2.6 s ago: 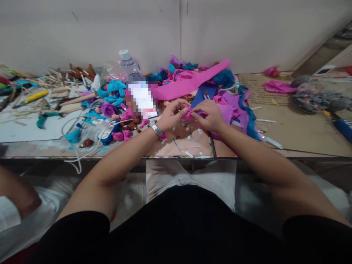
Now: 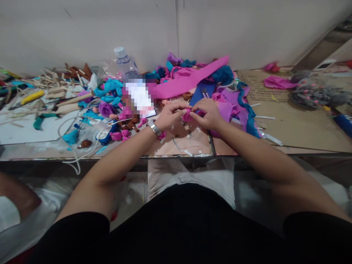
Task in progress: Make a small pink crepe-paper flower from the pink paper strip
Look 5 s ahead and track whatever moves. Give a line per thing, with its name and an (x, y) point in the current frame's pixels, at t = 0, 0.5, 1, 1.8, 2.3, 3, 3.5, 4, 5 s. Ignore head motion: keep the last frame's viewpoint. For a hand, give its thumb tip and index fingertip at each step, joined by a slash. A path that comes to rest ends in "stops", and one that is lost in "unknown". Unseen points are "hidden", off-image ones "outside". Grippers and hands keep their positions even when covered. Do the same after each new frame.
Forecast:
left hand: (189, 111)/(191, 108) (190, 114)/(189, 108) (189, 112)/(189, 109) (188, 111)/(189, 103) (188, 110)/(189, 101) (183, 106)/(188, 102) (188, 115)/(186, 105) (191, 117)/(182, 117) (187, 111)/(182, 118)
right hand: (188, 114)/(191, 115) (188, 114)/(190, 114) (189, 113)/(191, 113) (188, 113)/(191, 112) (189, 113)/(192, 113) (190, 113)/(186, 109) (193, 107)/(190, 103) stops

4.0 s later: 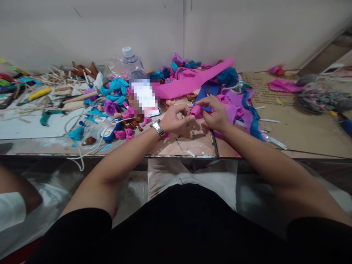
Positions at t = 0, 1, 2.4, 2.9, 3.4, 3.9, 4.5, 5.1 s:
left hand: (196, 118)/(187, 118) (192, 112)/(186, 118) (195, 113)/(194, 104) (196, 115)/(192, 110) (195, 114)/(193, 110) (196, 116)/(195, 111) (193, 111)/(192, 107) (193, 111)/(193, 108)
right hand: (198, 110)/(196, 105) (197, 111)/(195, 105) (195, 114)/(191, 107) (195, 115)/(193, 110) (194, 113)/(196, 114) (195, 114)/(197, 115) (194, 113)/(194, 114) (193, 113)/(197, 113)

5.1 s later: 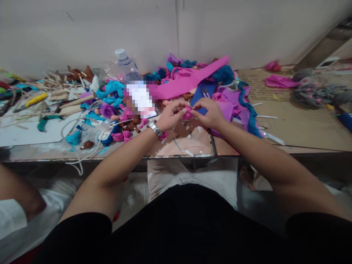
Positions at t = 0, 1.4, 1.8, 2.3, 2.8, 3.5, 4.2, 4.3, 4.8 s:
left hand: (188, 111)/(189, 107) (190, 113)/(190, 111) (192, 117)/(190, 113) (187, 112)/(188, 111) (186, 115)/(192, 107) (187, 120)/(194, 99) (191, 113)/(190, 106) (191, 114)/(190, 108) (188, 111)/(188, 104)
right hand: (189, 112)/(193, 112) (188, 113)/(193, 114) (188, 115)/(193, 116) (188, 116)/(190, 116) (187, 118)/(192, 117) (187, 120)/(183, 113) (188, 115)/(187, 112) (188, 115)/(186, 113) (189, 112)/(191, 112)

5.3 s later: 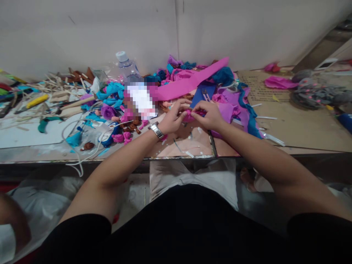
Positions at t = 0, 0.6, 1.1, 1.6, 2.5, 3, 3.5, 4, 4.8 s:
right hand: (189, 113)/(193, 115) (190, 112)/(192, 114) (188, 114)/(191, 114) (189, 120)/(183, 116) (188, 117)/(188, 110) (189, 116)/(188, 110) (189, 117)/(187, 112) (191, 113)/(192, 106) (188, 115)/(192, 114)

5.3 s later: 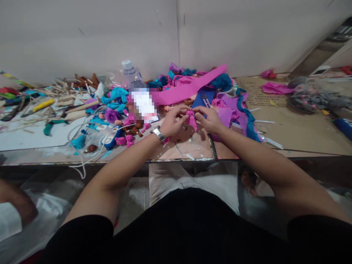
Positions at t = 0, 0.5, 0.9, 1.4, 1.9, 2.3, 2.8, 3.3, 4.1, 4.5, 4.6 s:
right hand: (194, 115)/(189, 114) (189, 120)/(190, 111) (190, 118)/(194, 117) (190, 118)/(192, 116) (190, 117)/(192, 115) (190, 116)/(192, 117) (189, 118)/(191, 116) (188, 124)/(183, 116) stops

